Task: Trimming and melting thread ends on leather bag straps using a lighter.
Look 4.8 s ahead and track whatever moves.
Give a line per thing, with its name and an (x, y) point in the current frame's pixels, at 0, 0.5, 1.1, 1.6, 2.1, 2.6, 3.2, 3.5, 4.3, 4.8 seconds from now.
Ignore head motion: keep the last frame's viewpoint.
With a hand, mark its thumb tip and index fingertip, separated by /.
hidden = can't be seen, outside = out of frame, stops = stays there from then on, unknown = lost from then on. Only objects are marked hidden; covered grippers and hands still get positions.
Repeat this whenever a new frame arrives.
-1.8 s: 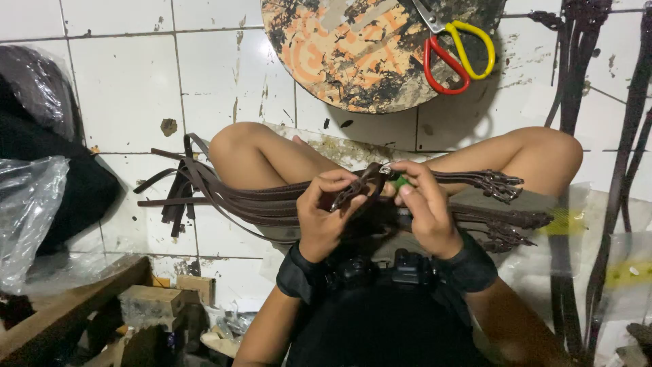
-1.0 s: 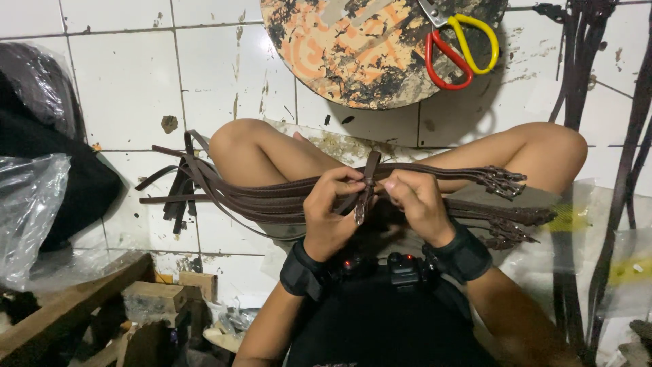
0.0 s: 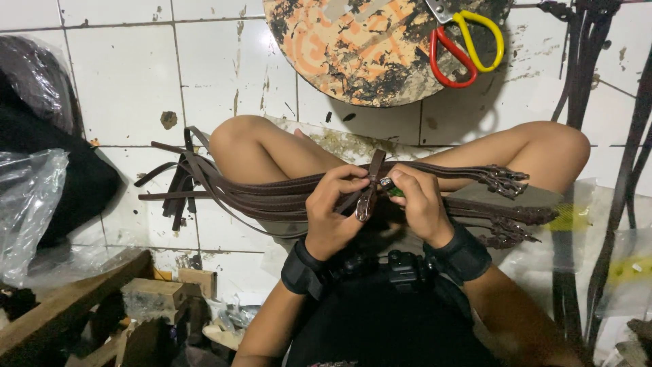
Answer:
green lighter: (392, 189) (392, 188) (390, 186) (389, 184) (389, 184) (391, 179) (405, 179) (401, 190) stops
brown leather strap with buckle: (372, 183) (372, 184) (366, 181) (371, 182) (371, 182) (370, 182) (362, 176) (356, 175) (359, 168) (360, 167)
left hand: (371, 197)/(362, 181) (372, 199)/(361, 182) (369, 192)/(353, 182) (371, 195)/(359, 183) (372, 195)/(361, 183) (372, 195)/(359, 183) (356, 187)/(354, 171) (365, 192)/(354, 165) (352, 176)/(358, 160) (353, 179)/(354, 163)
right hand: (399, 172)/(393, 191) (397, 171)/(393, 192) (393, 179)/(394, 189) (397, 170)/(391, 187) (396, 171)/(391, 187) (401, 168)/(391, 180) (383, 181)/(384, 161) (379, 184)/(381, 173) (381, 189)/(380, 186) (378, 190)/(385, 187)

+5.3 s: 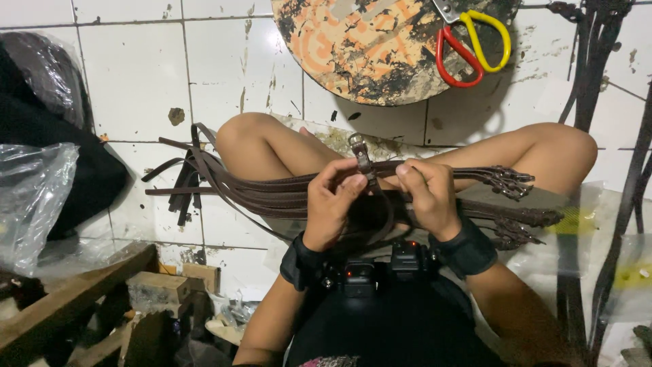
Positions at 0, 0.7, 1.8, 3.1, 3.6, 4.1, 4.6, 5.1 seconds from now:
brown leather strap with buckle: (367, 171) (373, 173) (371, 171) (357, 165) (360, 171) (359, 168) (359, 161) (381, 163)
left hand: (362, 180)/(362, 165) (368, 185)/(365, 170) (365, 183)/(363, 167) (355, 176)/(355, 157) (367, 184)/(373, 170) (365, 181)/(372, 167) (358, 168)/(358, 153) (369, 169)/(376, 158)
right hand: (403, 169)/(406, 189) (400, 168)/(395, 186) (390, 176)/(395, 172) (382, 191)/(383, 191) (381, 188)/(384, 191) (375, 185)/(375, 173) (409, 168)/(410, 183) (402, 162)/(393, 179)

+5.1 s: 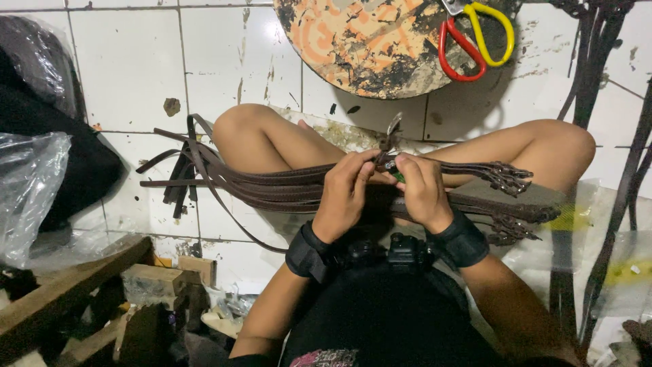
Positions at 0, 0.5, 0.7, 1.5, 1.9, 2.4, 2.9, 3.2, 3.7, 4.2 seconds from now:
green lighter: (396, 172) (398, 174) (398, 174) (400, 174) (403, 174) (403, 175) (403, 175) (404, 175) (404, 175) (412, 163)
brown leather strap with buckle: (382, 157) (387, 159) (387, 159) (387, 159) (386, 159) (386, 159) (387, 161) (386, 160) (385, 159) (370, 150)
right hand: (403, 156)/(393, 174) (403, 161)/(395, 172) (404, 161)/(395, 173) (407, 156)/(396, 176) (410, 159)/(397, 169) (401, 159)/(408, 180) (411, 159)/(399, 174) (410, 156)/(396, 176) (411, 153)/(399, 181) (430, 143)/(401, 147)

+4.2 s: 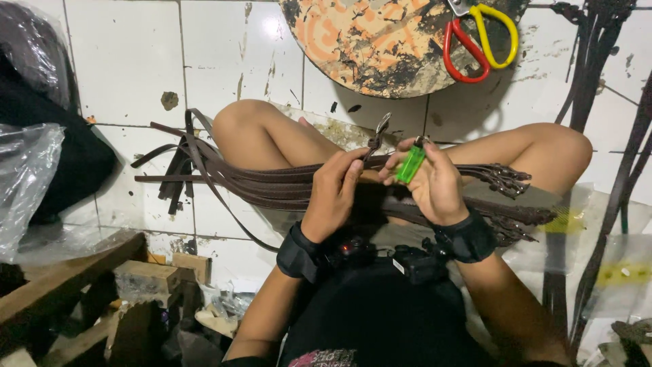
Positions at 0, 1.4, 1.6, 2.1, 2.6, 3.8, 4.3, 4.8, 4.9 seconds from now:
green lighter: (412, 163) (412, 180) (405, 173) (400, 173) (392, 173) (421, 156) (435, 164) (430, 186) (430, 189)
brown leather strap with buckle: (371, 149) (371, 151) (370, 151) (373, 154) (373, 155) (378, 160) (384, 165) (378, 168) (380, 170)
right hand: (430, 143)/(401, 147) (415, 163)/(399, 168) (413, 159)/(395, 157) (407, 153)/(391, 172) (398, 154)/(380, 168) (401, 159)/(403, 135) (413, 164)/(417, 155) (404, 176)/(405, 168) (403, 180)/(404, 172)

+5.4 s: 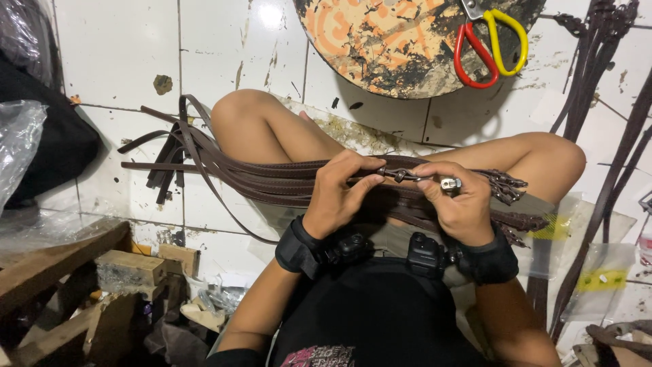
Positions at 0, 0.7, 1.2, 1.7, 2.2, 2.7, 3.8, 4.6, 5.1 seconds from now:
green lighter: (449, 186) (450, 181) (444, 201) (454, 177) (439, 170) (420, 184) (409, 180) (422, 169) (414, 49)
brown leather strap with buckle: (395, 174) (401, 173) (400, 184) (404, 164) (405, 163) (398, 160) (397, 162) (392, 161) (360, 142)
left hand: (379, 177)/(379, 162) (385, 178)/(386, 163) (384, 181)/(386, 169) (389, 173)/(388, 159) (399, 188)/(394, 168) (388, 169)/(390, 152) (388, 172)/(390, 155) (381, 171)/(385, 155) (346, 140)/(356, 163)
right hand: (422, 178)/(421, 170) (423, 177)/(428, 173) (415, 189)/(414, 178) (429, 172)/(434, 156) (418, 167)/(427, 180) (422, 163)/(410, 183) (418, 162)/(403, 181) (404, 171)/(404, 154) (439, 98)/(453, 65)

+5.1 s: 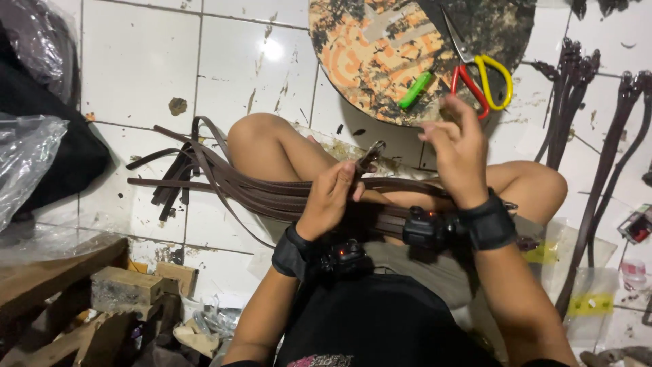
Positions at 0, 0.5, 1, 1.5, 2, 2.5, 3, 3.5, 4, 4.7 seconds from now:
brown leather strap with buckle: (363, 165) (423, 161) (428, 158) hidden hidden hidden hidden hidden hidden hidden
brown leather strap with buckle: hidden hidden hidden hidden hidden (512, 256) (508, 257) (508, 257) (515, 260) (381, 186)
left hand: (350, 164)/(358, 185) (367, 164)/(357, 173) (218, 118)/(199, 126) unknown
right hand: (432, 128)/(444, 100) (495, 154)/(484, 149) (636, 193)/(617, 193) outside (548, 222)/(543, 211) (526, 270)/(535, 257) (522, 271)/(531, 262) (522, 272)/(524, 263) (533, 277)/(534, 270) (444, 176)/(447, 161)

